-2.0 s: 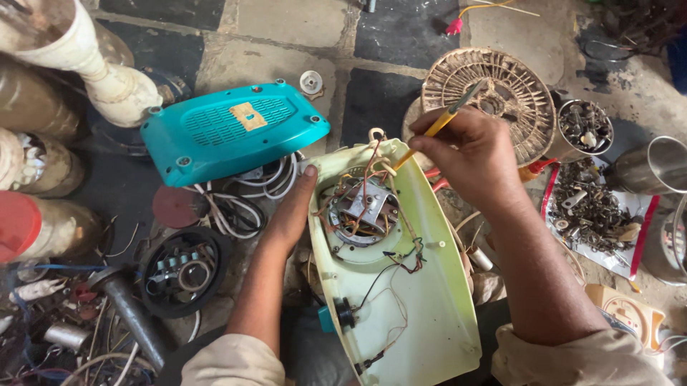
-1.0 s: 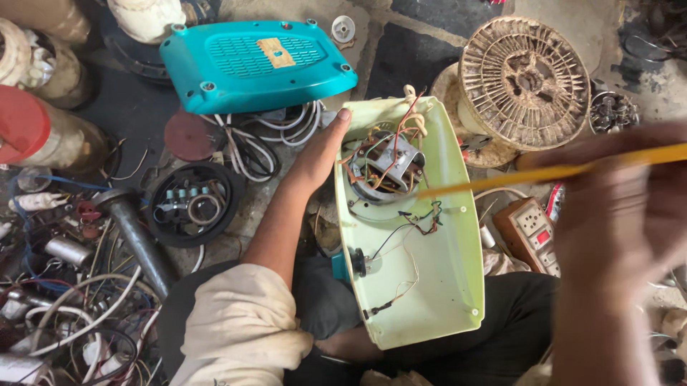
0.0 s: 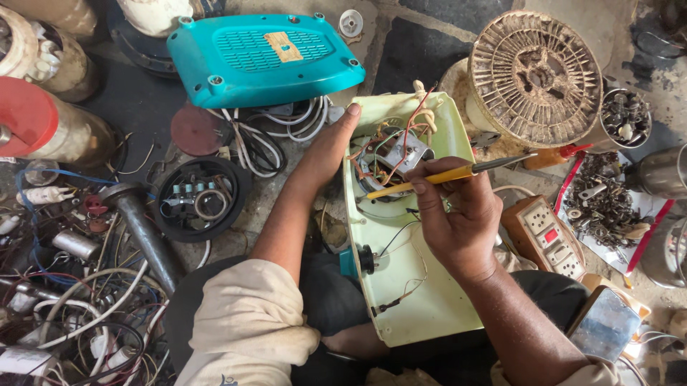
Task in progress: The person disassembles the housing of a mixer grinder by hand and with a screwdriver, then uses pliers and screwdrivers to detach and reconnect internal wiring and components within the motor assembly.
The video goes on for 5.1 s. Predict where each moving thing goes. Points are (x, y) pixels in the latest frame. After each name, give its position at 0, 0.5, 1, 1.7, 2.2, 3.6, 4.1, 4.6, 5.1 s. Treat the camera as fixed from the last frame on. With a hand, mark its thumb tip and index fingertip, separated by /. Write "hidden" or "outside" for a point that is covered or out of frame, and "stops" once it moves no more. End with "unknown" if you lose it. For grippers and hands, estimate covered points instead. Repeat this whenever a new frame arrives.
yellow insulated screwdriver shaft: (443, 177) (401, 177) (372, 176) (365, 138) (325, 131) (403, 132) (396, 147) (400, 146) (404, 136)
green screwdriver handle: hidden hidden hidden hidden hidden (656, 37) (488, 114) (557, 77) (594, 45)
left hand: (353, 106)/(367, 115) (351, 105)/(369, 111) (386, 185)/(386, 177) (377, 182)/(378, 151) (372, 177)/(368, 147) (395, 173)/(388, 169) (394, 179)/(385, 175) (395, 180)/(386, 177) (397, 174)/(389, 167)
right hand: (419, 180)/(433, 165) (386, 188)/(377, 179) (436, 130)/(410, 167) (376, 146)/(360, 166) (351, 147)/(330, 173) (604, 91)/outside (459, 157)/(509, 100) (514, 104)/(636, 49) (515, 86)/outside

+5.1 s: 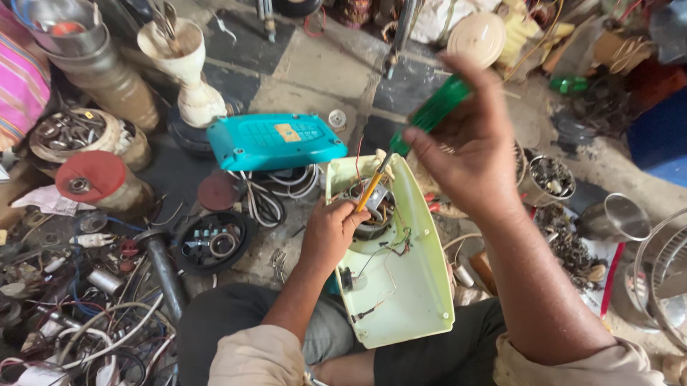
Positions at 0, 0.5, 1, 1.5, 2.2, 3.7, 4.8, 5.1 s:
green screwdriver handle: (433, 113) (425, 113) (424, 113) (422, 113) (407, 135) (385, 147) (381, 156) (380, 145)
right hand: (408, 135)/(449, 62) (404, 140)/(422, 70) (413, 138)/(420, 68) (403, 136)/(410, 68) (383, 150)/(397, 119) (410, 83)/(393, 120) (404, 104)/(366, 131) (399, 100)/(366, 132)

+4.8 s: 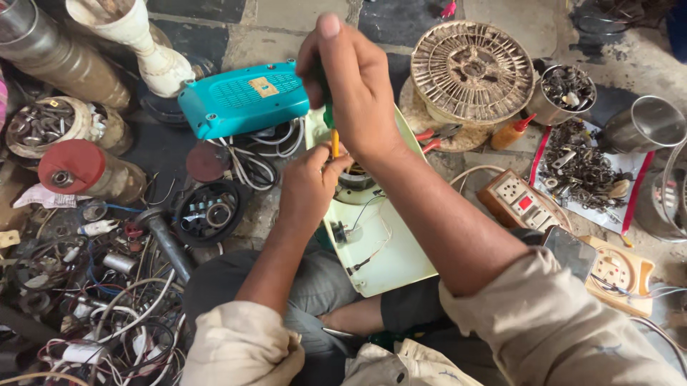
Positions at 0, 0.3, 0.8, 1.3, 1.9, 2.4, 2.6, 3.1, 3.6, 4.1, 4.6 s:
yellow insulated screwdriver shaft: (335, 145) (336, 141) (327, 145) (342, 110) (359, 68) (476, 23) (462, 1) outside outside (317, 54) (299, 77)
green screwdriver handle: (325, 96) (322, 82) (316, 87) (310, 84) outside outside outside outside outside outside outside
left hand: (350, 158)/(342, 148) (344, 154)/(334, 148) (348, 158)/(339, 150) (337, 157)/(330, 142) (460, 277)/(512, 263) (604, 359)/outside (446, 120)/(402, 20) outside (197, 9)/(209, 8) (309, 92)/(310, 76) (313, 116)/(310, 111)
right hand: (333, 20)/(305, 67) (326, 17)/(305, 69) outside/(277, 77) (279, 131)/(290, 85) (374, 33)/(372, 9) outside outside outside (404, 169)/(412, 123) outside (297, 3)/outside

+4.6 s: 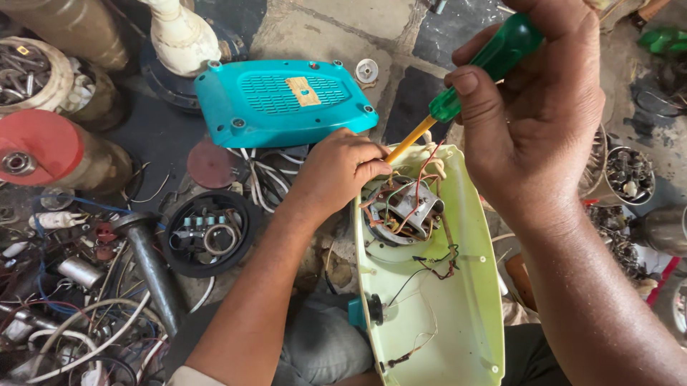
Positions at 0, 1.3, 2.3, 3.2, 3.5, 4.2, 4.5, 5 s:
yellow insulated screwdriver shaft: (406, 143) (408, 150) (405, 155) (400, 154) (441, 138) (512, 237) hidden hidden
green screwdriver handle: (488, 64) (463, 91) (484, 89) (469, 83) (570, 56) (487, 175) hidden hidden
left hand: (389, 172)/(384, 161) (399, 161)/(401, 145) (373, 163)/(380, 168) (373, 161)/(379, 159) (373, 163)/(381, 162) (375, 159)/(386, 153) (378, 157)/(385, 156) (379, 152)/(378, 155)
right hand: (465, 76)/(510, 22) (456, 93)/(457, 37) (407, 161)/(406, 139) (405, 158)/(402, 136) (469, 130)/(472, 99) (506, 225)/(507, 204) (471, 202)/(478, 176) (467, 225)/(463, 208)

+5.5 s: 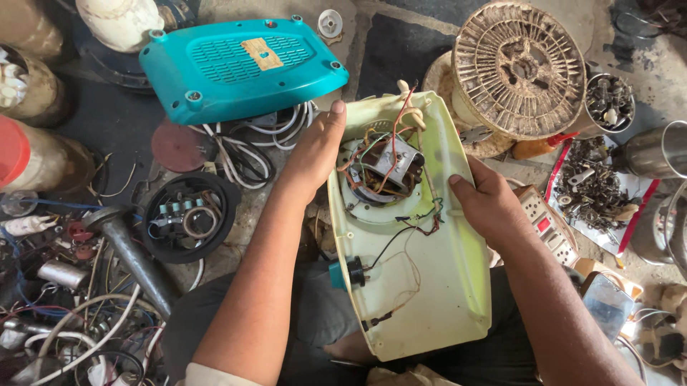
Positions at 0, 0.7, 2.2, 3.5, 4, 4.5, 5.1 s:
pale green mixer grinder housing with motor: (409, 225) (410, 225) (409, 224) (415, 217) (398, 214) (404, 216) (406, 213)
yellow insulated screwdriver shaft: hidden hidden hidden hidden hidden (475, 170) (468, 217)
green screwdriver handle: hidden hidden hidden hidden hidden (452, 106) outside
left hand: (337, 106)/(349, 119) (339, 101)/(353, 114) (327, 119)/(327, 127) (332, 183)/(334, 177) (327, 182)/(325, 163) (337, 178)/(333, 164) (338, 173)/(331, 160)
right hand: (450, 177)/(447, 160) (454, 178)/(452, 161) (449, 178)/(447, 161) (459, 164)/(450, 159) (448, 170)/(451, 167) (469, 158)/(473, 149) (501, 211)/(509, 198)

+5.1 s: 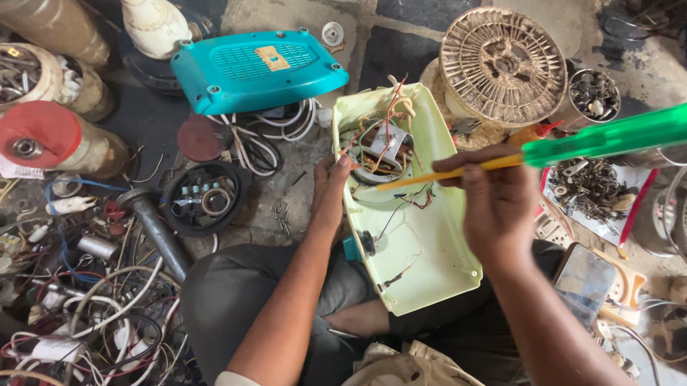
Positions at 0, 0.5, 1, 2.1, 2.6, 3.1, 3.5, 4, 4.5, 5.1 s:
pale green mixer grinder housing with motor: (406, 198) (403, 197) (405, 200) (412, 197) (421, 160) (431, 128) (413, 141) (418, 149) (422, 170) (410, 197)
yellow insulated screwdriver shaft: (445, 175) (409, 166) (387, 168) (376, 167) (561, 101) (537, 168) (529, 192) hidden hidden (504, 202)
green screwdriver handle: (612, 137) (535, 119) (478, 117) (444, 117) (451, 174) (456, 207) (458, 226) (397, 257) hidden hidden
left hand: (344, 161)/(340, 155) (343, 157)/(340, 154) (343, 159)/(340, 157) (344, 153)/(343, 152) (341, 99)/(355, 113) (341, 88)/(364, 89) (319, 99)/(350, 97) (315, 100)/(351, 104) (323, 113)/(353, 125) (346, 138)/(354, 134)
right hand: (471, 167)/(477, 156) (429, 154)/(430, 147) (403, 165)/(398, 147) (377, 172)/(373, 154) (650, 58)/(677, 26) unknown

